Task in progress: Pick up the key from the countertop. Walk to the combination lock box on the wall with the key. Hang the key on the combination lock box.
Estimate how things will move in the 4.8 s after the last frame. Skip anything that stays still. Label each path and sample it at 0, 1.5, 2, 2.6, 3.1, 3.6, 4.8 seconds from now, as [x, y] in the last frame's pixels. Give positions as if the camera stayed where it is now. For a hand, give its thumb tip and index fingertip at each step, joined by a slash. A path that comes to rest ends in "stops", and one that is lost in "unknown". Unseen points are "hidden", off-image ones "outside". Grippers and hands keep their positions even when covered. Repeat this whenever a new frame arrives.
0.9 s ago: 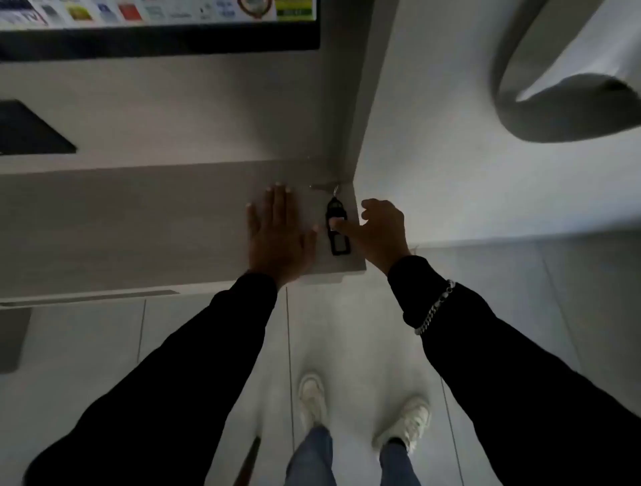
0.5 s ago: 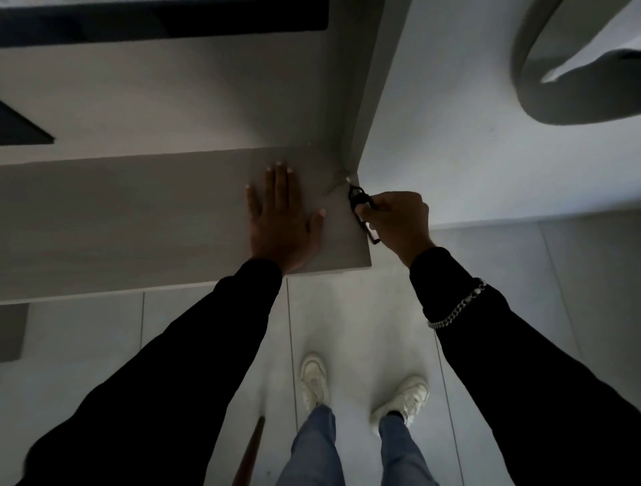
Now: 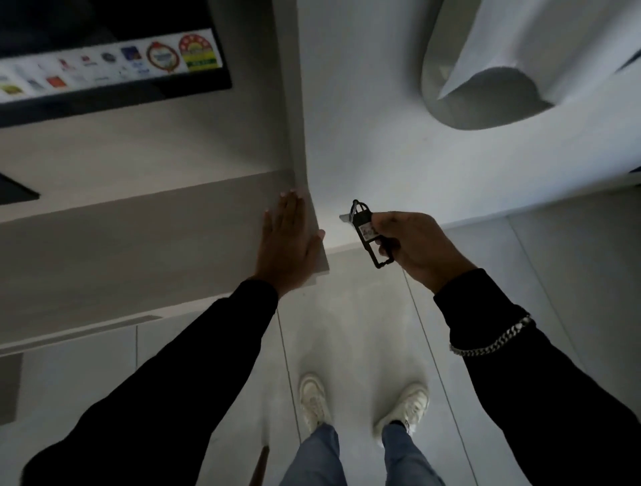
key with black tag: [367, 230] outside outside outside outside outside outside
left hand: [316, 230]/[296, 198] outside outside outside outside outside outside
right hand: [371, 224]/[363, 228] outside outside outside outside outside outside

